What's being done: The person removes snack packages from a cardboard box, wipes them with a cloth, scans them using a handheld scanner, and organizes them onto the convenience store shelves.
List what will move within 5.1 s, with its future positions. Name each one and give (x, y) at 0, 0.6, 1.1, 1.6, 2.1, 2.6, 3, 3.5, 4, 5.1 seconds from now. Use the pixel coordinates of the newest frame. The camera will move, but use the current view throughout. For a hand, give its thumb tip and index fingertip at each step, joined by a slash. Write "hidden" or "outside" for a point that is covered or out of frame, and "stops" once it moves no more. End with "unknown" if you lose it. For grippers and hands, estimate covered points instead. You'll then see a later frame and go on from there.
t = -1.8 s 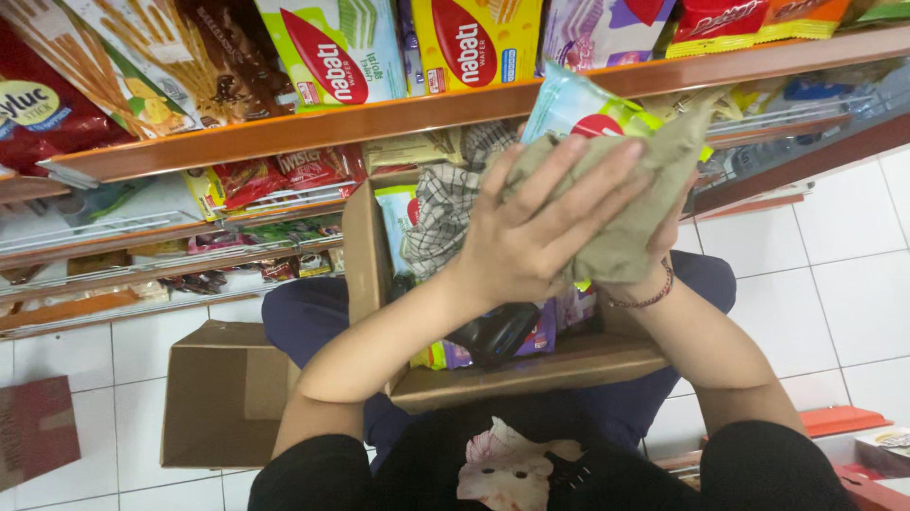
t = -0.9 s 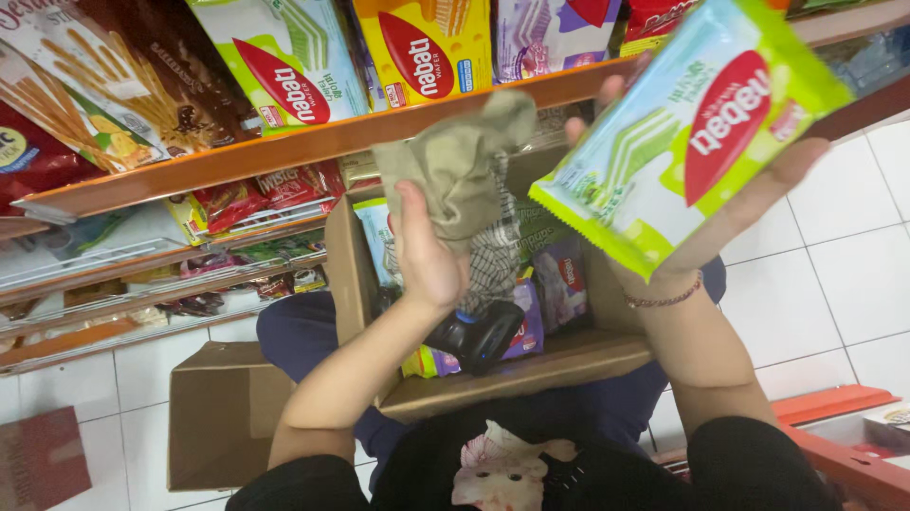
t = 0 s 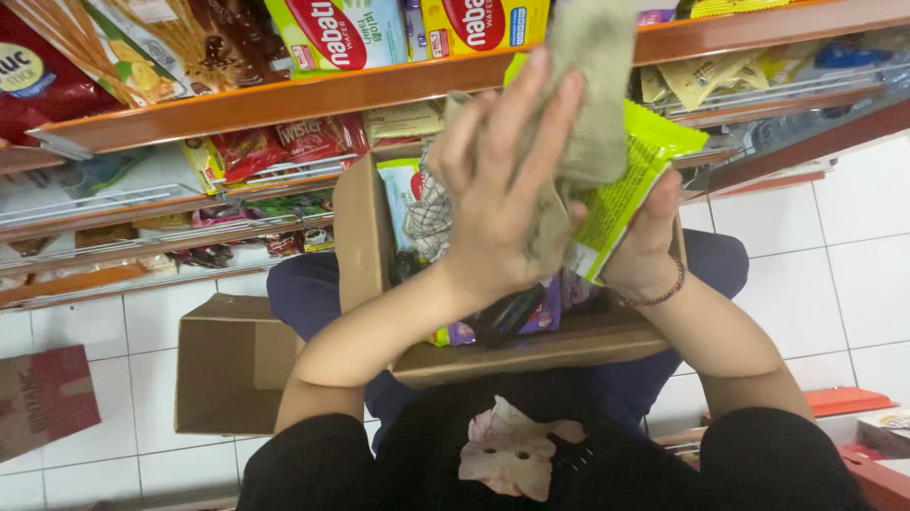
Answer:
green Nabati wafer pack: (626, 177) (578, 197) (653, 142) (652, 145) (635, 134) (569, 146) (587, 142) (614, 136) (644, 129) (620, 149)
olive green cloth: (576, 121) (480, 163) (483, 309) (470, 337) stops
checkered cloth: (431, 216) (431, 216) (431, 216) (486, 202) (480, 203) (389, 141) (592, 173) (601, 158) (552, 148) (480, 180)
left hand: (587, 198)/(566, 104) (533, 219)/(544, 117) (508, 355)/(538, 307) (483, 264)/(516, 202) (460, 235)/(485, 180) (369, 125)/(287, 57) (582, 261)/(597, 164) (592, 255)/(589, 186) (564, 199)/(545, 126) (484, 233)/(464, 162)
right hand: (682, 184)/(588, 109) (632, 171)/(546, 141) (732, 169)/(687, 76) (723, 164)/(658, 103) (700, 159)/(623, 95) (629, 165)/(556, 124) (644, 202)/(629, 115) (651, 138)/(569, 99) (664, 142)/(585, 89) (642, 171)/(601, 96)

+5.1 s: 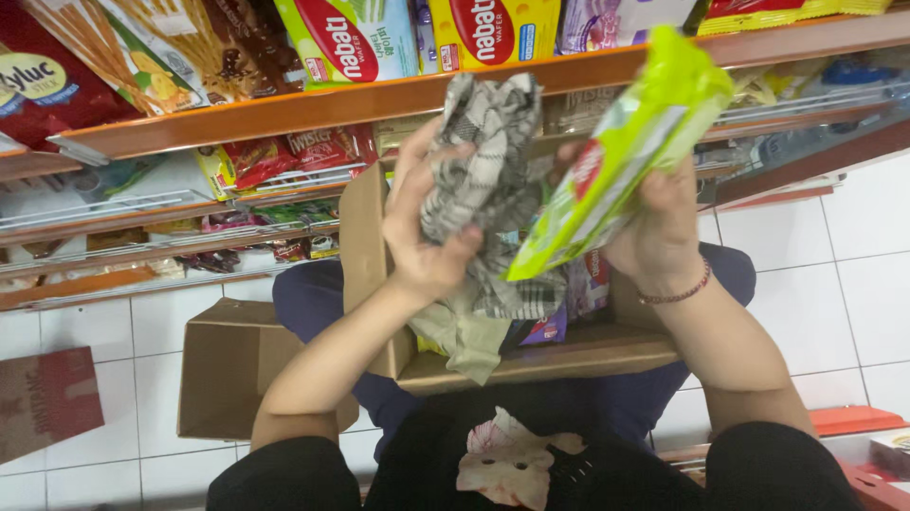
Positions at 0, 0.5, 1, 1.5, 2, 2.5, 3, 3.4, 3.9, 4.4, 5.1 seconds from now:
green Nabati wafer pack: (623, 156) (586, 153) (613, 127) (677, 191) (649, 197) (635, 215) (594, 220) (572, 209) (573, 199) (569, 202) (575, 191)
checkered cloth: (483, 185) (561, 236) (569, 223) (449, 240) (466, 223) stops
black handheld barcode scanner: (518, 331) (518, 331) (518, 331) (518, 331) (520, 329) (527, 321) (471, 300) (465, 295) (393, 252) (460, 254) (541, 318)
left hand: (488, 237)/(469, 167) (620, 282)/(643, 266) (593, 250)/(615, 245) (488, 252)/(518, 222) (504, 373)/(528, 296) (529, 357)/(518, 305) (450, 311)/(470, 264) (457, 317)/(464, 267) (301, 213)/(393, 204) (442, 261)/(474, 243) (521, 378)/(524, 327)
right hand: (644, 177)/(604, 104) (656, 202)/(571, 128) (706, 169)/(608, 125) (776, 206)/(664, 157) (731, 201)/(641, 165) (697, 214)/(621, 180) (615, 213)/(577, 170) (574, 239)/(561, 193) (601, 199)/(555, 170) (623, 162)/(557, 158) (628, 150)/(562, 155)

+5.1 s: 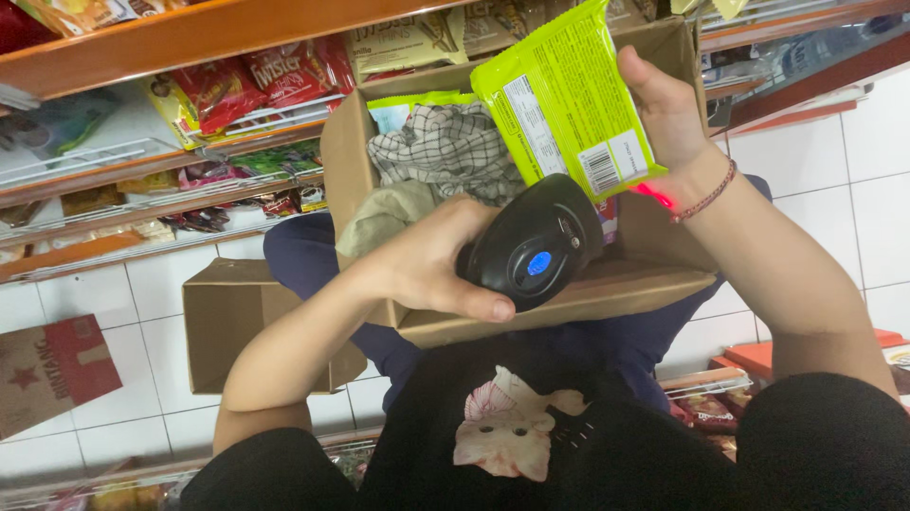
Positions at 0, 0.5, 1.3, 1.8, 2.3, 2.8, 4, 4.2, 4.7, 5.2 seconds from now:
green Nabati wafer pack: (569, 106) (627, 69) (658, 90) (617, 92) (633, 131) (553, 49) outside outside outside outside
black handheld barcode scanner: (526, 248) (513, 240) (492, 231) (493, 254) (485, 248) (513, 263) stops
left hand: (508, 318)/(513, 264) (494, 329)/(525, 232) (500, 325)/(502, 245) (502, 341)/(506, 268) (496, 285)/(494, 174) (518, 148)/(491, 96) outside outside outside (612, 43)/outside
right hand: (631, 48)/(553, 63) (692, 99)/(581, 42) (653, 160)/(647, 66) (588, 172)/(645, 16) (568, 210)/(678, 56) (586, 124)/(609, 3) outside outside outside (726, 36)/outside

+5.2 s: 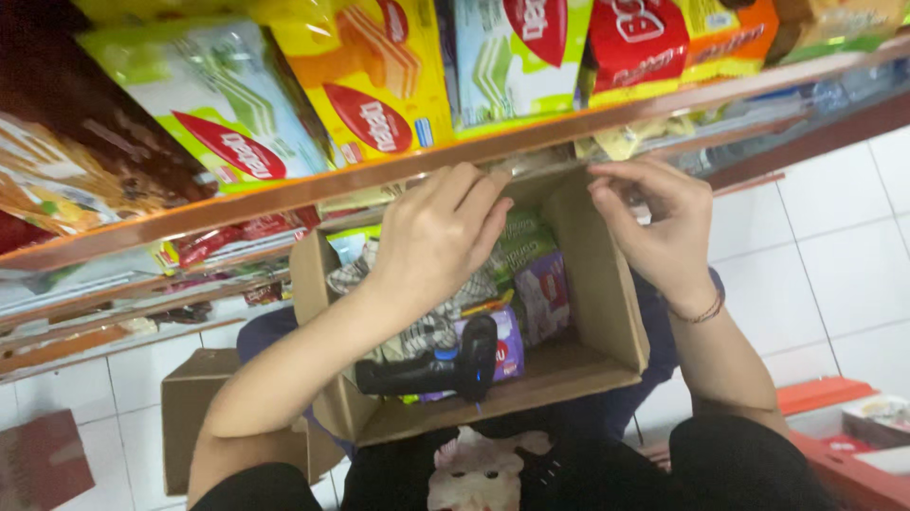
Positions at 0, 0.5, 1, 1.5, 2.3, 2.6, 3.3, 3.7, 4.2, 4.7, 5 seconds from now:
checkered cloth: (427, 324) (427, 324) (427, 324) (427, 324) (427, 324) (427, 324) (427, 324) (427, 324) (427, 324) (427, 324) (425, 303)
purple Nabati wafer pack: (545, 298) (545, 298) (545, 298) (548, 318) (575, 281) (521, 223) (210, 127) (214, 95) (195, 87) (238, 206) (238, 206)
left hand: (504, 208)/(503, 181) (535, 284)/(539, 276) (532, 270)/(535, 263) (544, 286)/(541, 275) (530, 243)/(517, 203) (474, 267)/(446, 183) (272, 175)/(217, 148) (275, 163)/(216, 129) (273, 173)/(226, 135) (302, 217)/(269, 186) (354, 292)/(341, 267)
right hand: (598, 189)/(597, 165) (626, 252)/(620, 238) (623, 262)/(616, 246) (619, 255)/(612, 237) (564, 282)/(569, 226) (534, 242)/(537, 181) (370, 147)/(376, 97) (369, 129)/(369, 80) (364, 145)/(352, 81) (371, 238)/(343, 193) (439, 338)/(387, 287)

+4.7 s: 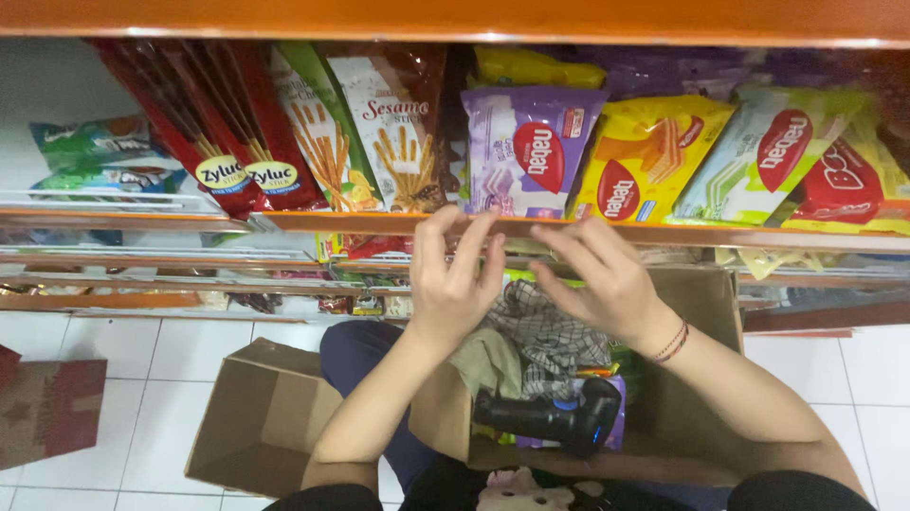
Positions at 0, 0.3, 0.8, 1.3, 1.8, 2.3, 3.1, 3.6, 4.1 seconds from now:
olive green cloth: (488, 363) (488, 363) (482, 385) (453, 356) (484, 324) (566, 304) (639, 330) (614, 308) (530, 325)
checkered cloth: (547, 338) (537, 341) (573, 355) (623, 369) (631, 383) stops
green Nabati wafer pack: (560, 306) (560, 306) (560, 306) (560, 306) (572, 332) (597, 339) (642, 298) (654, 316) (666, 302)
left hand: (493, 239)/(490, 209) (496, 312)/(496, 288) (459, 384)/(476, 352) (415, 334)/(424, 308) (444, 337)/(458, 295) (557, 354)/(556, 301) (634, 398)/(655, 346) (636, 359)/(653, 316) (523, 344)/(516, 289)
right hand: (536, 272)/(538, 230) (535, 378)/(506, 317) (593, 366)/(567, 348) (568, 322)/(581, 288) (596, 319)/(609, 309) (637, 324)/(614, 297) (702, 299)/(626, 270) (689, 300)/(615, 261) (783, 297)/(700, 248)

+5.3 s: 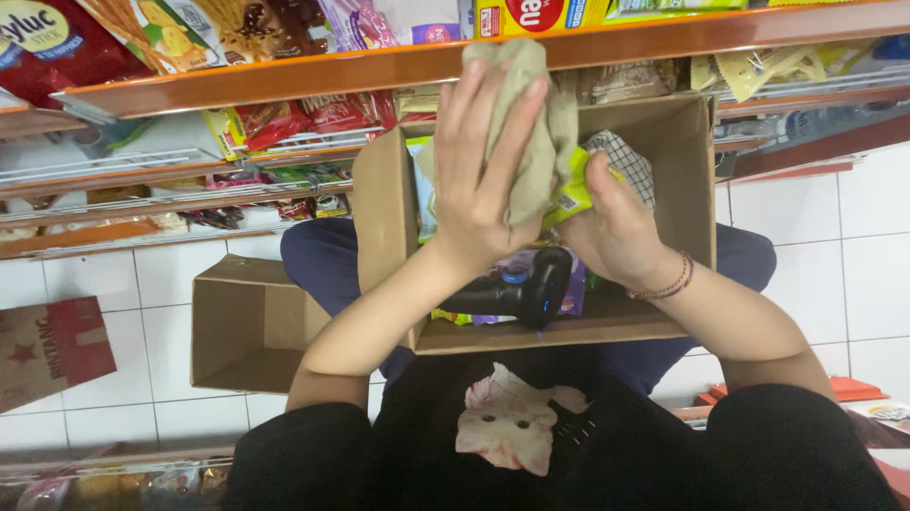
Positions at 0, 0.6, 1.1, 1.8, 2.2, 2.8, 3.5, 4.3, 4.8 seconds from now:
olive green cloth: (526, 128) (506, 204) (473, 208) stops
checkered cloth: (623, 168) (623, 168) (609, 200) (648, 184) (754, 155) (721, 114) (573, 122) (639, 112) (653, 174)
green Nabati wafer pack: (572, 185) (678, 132) (772, 199) (793, 222) (771, 176) (744, 173) (709, 168) (675, 203) (708, 158)
left hand: (563, 179)/(546, 99) (487, 238)/(517, 203) (581, 233)/(590, 162) (596, 201)/(639, 164) (723, 287)/(774, 179) (678, 235)/(685, 197) (559, 205)/(533, 95) (637, 219)/(650, 175) (642, 263)/(663, 228)
right hand: (598, 156)/(537, 134) (782, 143)/(731, 85) (839, 249)/(790, 162) (813, 251)/(764, 180) (795, 193)/(709, 132) (775, 160)/(672, 107) (734, 190)/(712, 94) (737, 187)/(625, 126) (740, 166)/(636, 121)

